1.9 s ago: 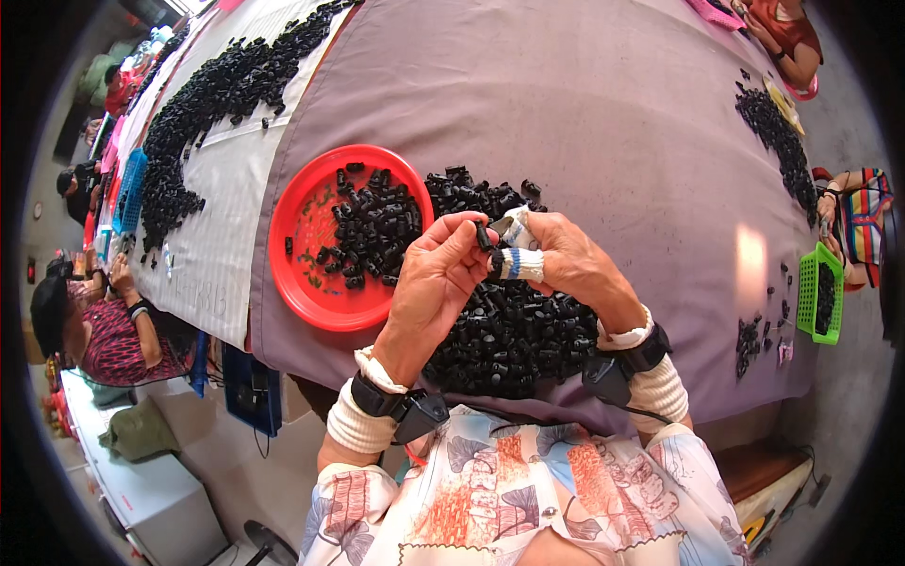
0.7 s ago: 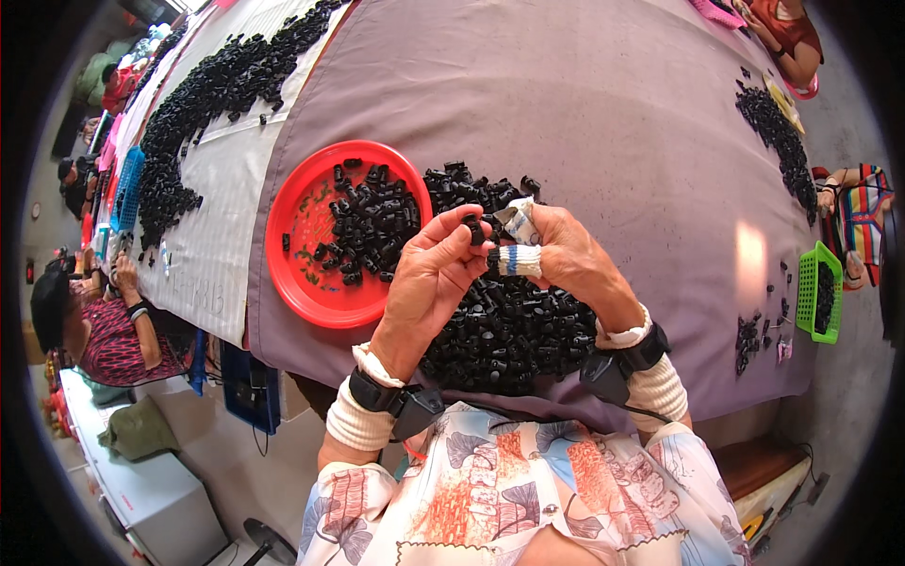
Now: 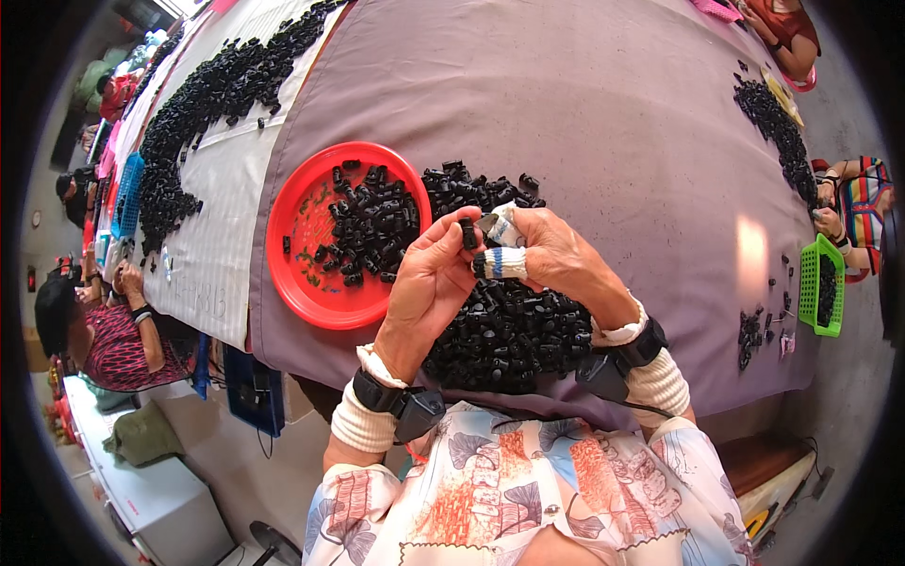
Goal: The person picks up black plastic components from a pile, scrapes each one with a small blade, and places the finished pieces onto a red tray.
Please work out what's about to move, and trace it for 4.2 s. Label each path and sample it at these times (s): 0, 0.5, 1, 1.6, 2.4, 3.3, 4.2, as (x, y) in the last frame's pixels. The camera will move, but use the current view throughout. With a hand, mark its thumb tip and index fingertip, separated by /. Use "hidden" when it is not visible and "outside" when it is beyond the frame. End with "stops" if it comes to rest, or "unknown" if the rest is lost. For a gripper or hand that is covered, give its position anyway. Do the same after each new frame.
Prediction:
small blade with cloth-wrapped handle: (496, 224) (495, 226) (494, 231) (496, 227) (493, 230) (603, 171) (576, 196)
left hand: (448, 225)/(470, 209) (455, 227)/(480, 212) (461, 228)/(481, 212) (460, 227)/(480, 211) (459, 225)/(480, 211) (551, 207)/(549, 170) (501, 269)/(510, 257)
right hand: (484, 260)/(501, 253) (486, 263)/(504, 251) (489, 267)/(509, 258) (486, 260)/(507, 251) (485, 260)/(504, 248) (594, 187)/(587, 197) (562, 214)/(573, 225)

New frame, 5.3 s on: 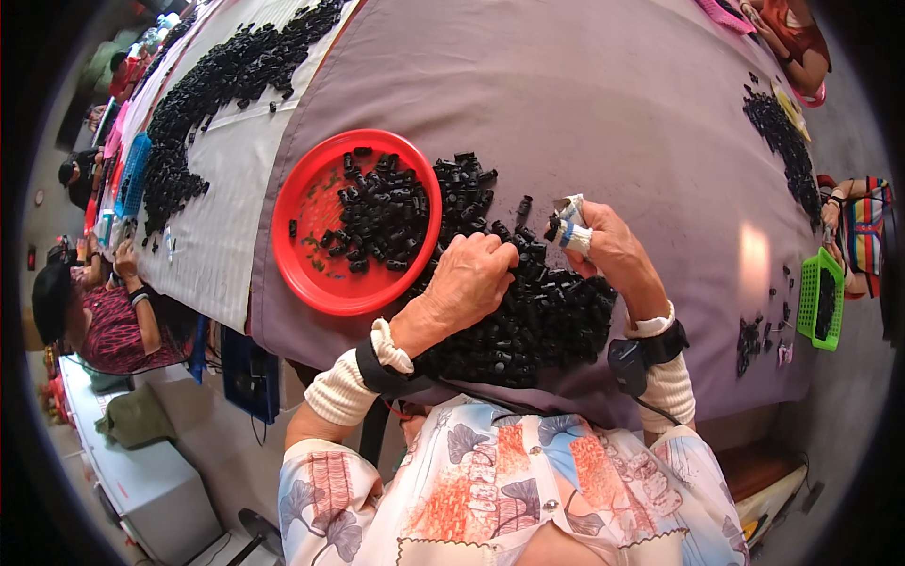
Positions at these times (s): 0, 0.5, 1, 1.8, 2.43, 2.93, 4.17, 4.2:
small blade with cloth-wrapped handle: (567, 208) (561, 210) (538, 194) (553, 192) (561, 204) (557, 206) (521, 215) (519, 215)
black plastic component: hidden hidden (496, 225) (514, 224) (525, 240) (528, 248) (489, 226) (489, 226)
left hand: (508, 279)/(506, 266) (503, 288)/(505, 273) (473, 233)/(488, 218) (478, 233)/(494, 215) (492, 228)/(514, 227) (510, 248)/(518, 238) (462, 213)/(488, 202) (463, 212)/(489, 200)
right hand: (555, 227)/(562, 237) (549, 229)/(556, 239) (519, 221)/(535, 229) (540, 218)/(552, 231) (552, 235)/(554, 236) (548, 241)/(542, 234) (504, 249)/(520, 247) (502, 251)/(519, 248)

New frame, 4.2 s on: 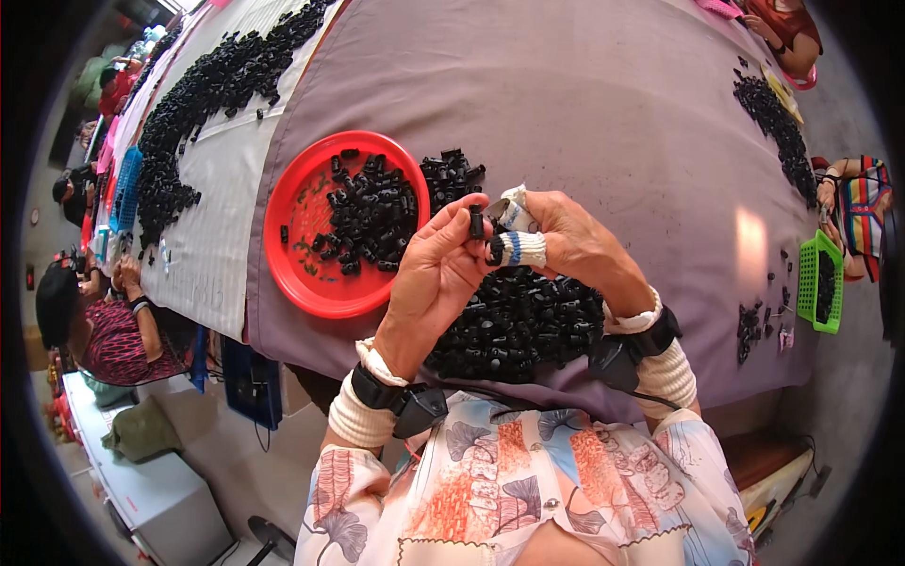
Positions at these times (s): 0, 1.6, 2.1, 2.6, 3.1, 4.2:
left hand: (450, 210)/(476, 196) (470, 218)/(480, 197) (469, 220)/(480, 199) (457, 211)/(473, 204) (470, 222)/(478, 206) (469, 215)/(487, 204)
right hand: (490, 246)/(508, 243) (501, 227)/(505, 232) (499, 232)/(503, 231) (494, 235)/(497, 235) (499, 234)/(500, 235) (493, 253)/(511, 247)

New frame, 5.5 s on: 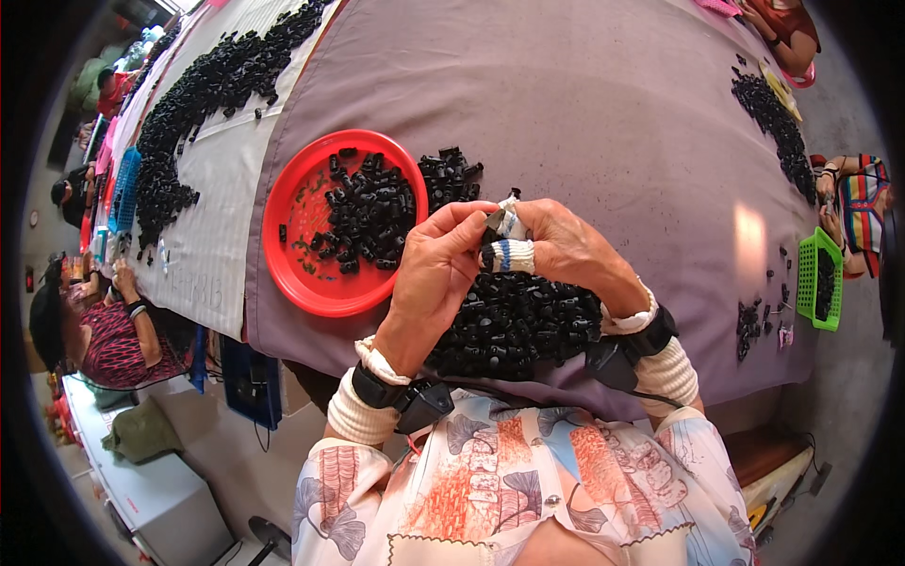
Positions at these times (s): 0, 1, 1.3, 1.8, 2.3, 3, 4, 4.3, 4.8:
small blade with cloth-wrapped handle: (503, 221) (504, 196) (541, 175) (540, 191) (540, 194) (490, 196) (509, 187) (515, 189) (514, 199)
black plastic component: (488, 235) (422, 215) (400, 210) hidden hidden hidden hidden hidden hidden
black plastic component: hidden hidden hidden hidden hidden (461, 212) (476, 211) (477, 212) (483, 215)
left hand: (473, 212)/(492, 205) (405, 200)/(418, 187) (392, 215)/(392, 204) (486, 243)/(471, 236) (495, 258)/(489, 247) (436, 203)/(458, 182) (452, 193)/(470, 185) (454, 196)/(469, 190) (465, 201)/(476, 192)
right hand: (488, 257)/(511, 246) (493, 227)/(511, 230) (527, 200)/(545, 213) (526, 213)/(539, 225) (531, 218)/(541, 227) (475, 237)/(491, 223) (495, 217)/(497, 209) (500, 220)/(502, 217) (499, 226)/(502, 220)

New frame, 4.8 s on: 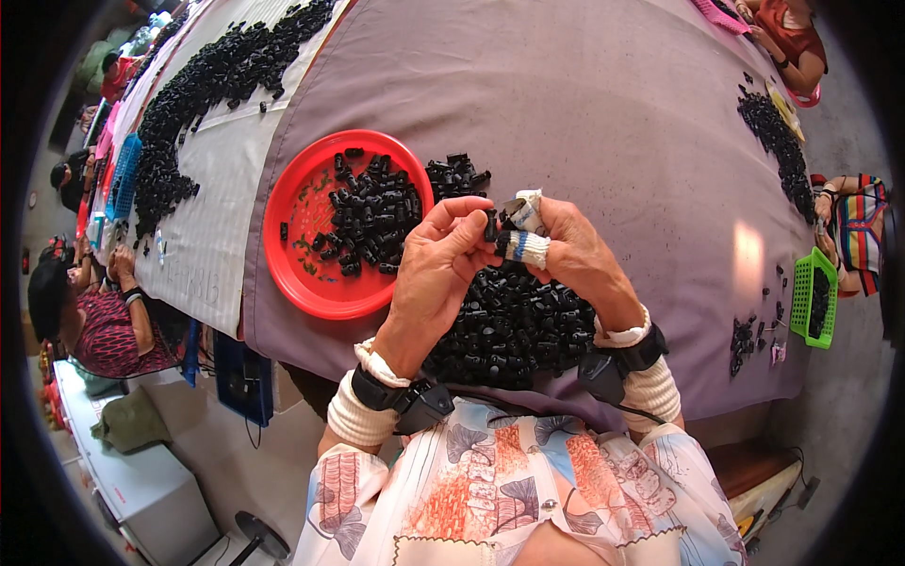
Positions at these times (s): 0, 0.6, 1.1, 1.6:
left hand: (473, 212)/(485, 203) (479, 221)/(490, 211) (481, 223)/(493, 216) (478, 225)/(494, 222)
right hand: (506, 238)/(508, 232) (501, 247)/(506, 233) (514, 233)/(507, 222) (521, 228)/(513, 223)

